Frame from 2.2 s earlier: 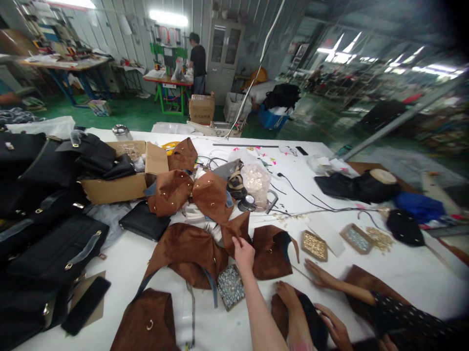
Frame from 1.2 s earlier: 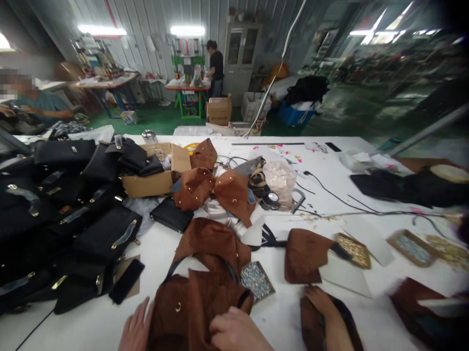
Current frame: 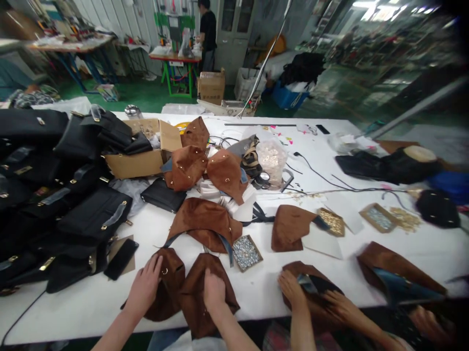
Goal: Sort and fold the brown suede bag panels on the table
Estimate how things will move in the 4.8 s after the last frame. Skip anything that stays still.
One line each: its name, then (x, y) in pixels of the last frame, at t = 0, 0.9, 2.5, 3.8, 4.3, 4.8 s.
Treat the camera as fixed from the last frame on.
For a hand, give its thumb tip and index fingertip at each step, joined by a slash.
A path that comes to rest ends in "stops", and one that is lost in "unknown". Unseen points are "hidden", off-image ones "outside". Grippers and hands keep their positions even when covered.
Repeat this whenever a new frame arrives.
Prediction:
brown suede bag panel with gold studs: (207, 292) (204, 291) (205, 281) (199, 280) (193, 274) (188, 271)
brown suede bag panel with gold ring: (164, 284) (155, 279) (161, 282) (153, 275) (155, 287) (151, 284)
left hand: (149, 276)/(161, 253) (156, 291)/(162, 284) (160, 288)/(169, 261) (152, 274)/(156, 278) (167, 282)/(171, 272) (164, 276)/(168, 272)
right hand: (208, 283)/(208, 270) (171, 331)/(186, 307) (190, 295)/(178, 270) (191, 276)/(196, 262) unknown

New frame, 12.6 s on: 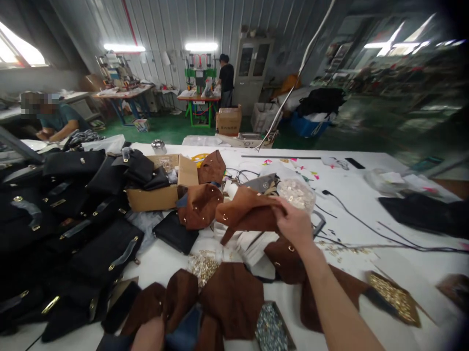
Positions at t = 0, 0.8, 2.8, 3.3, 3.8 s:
brown suede bag panel with gold studs: (182, 302) (172, 297) (179, 295) stops
brown suede bag panel with gold ring: (145, 308) (130, 314) (138, 310) stops
brown suede bag panel with blue lining: (249, 213) outside outside (193, 323) (193, 323)
brown suede bag panel with studs and ring: (199, 206) (199, 206) (199, 206) (199, 203) (248, 239)
left hand: (176, 335)/(173, 322) (156, 326)/(158, 326) (175, 350)/(182, 321) (167, 334)/(169, 310) (152, 345)/(164, 324)
right hand: (277, 208)/(275, 196) outside outside/(186, 323) (196, 220)/(202, 205) (277, 234)/(279, 217)

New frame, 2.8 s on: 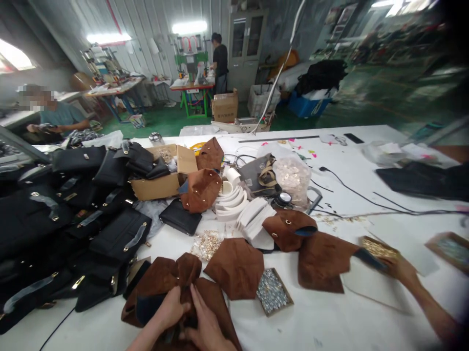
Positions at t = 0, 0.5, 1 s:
brown suede bag panel with blue lining: (202, 317) (201, 290) (201, 290)
brown suede bag panel with studs and ring: (201, 189) (198, 188) (244, 212)
left hand: (187, 307)/(191, 286) (179, 297)/(179, 280) (167, 306)/(176, 291)
right hand: (190, 337)/(194, 286) (196, 201)/(201, 188) (264, 200)/(268, 188)

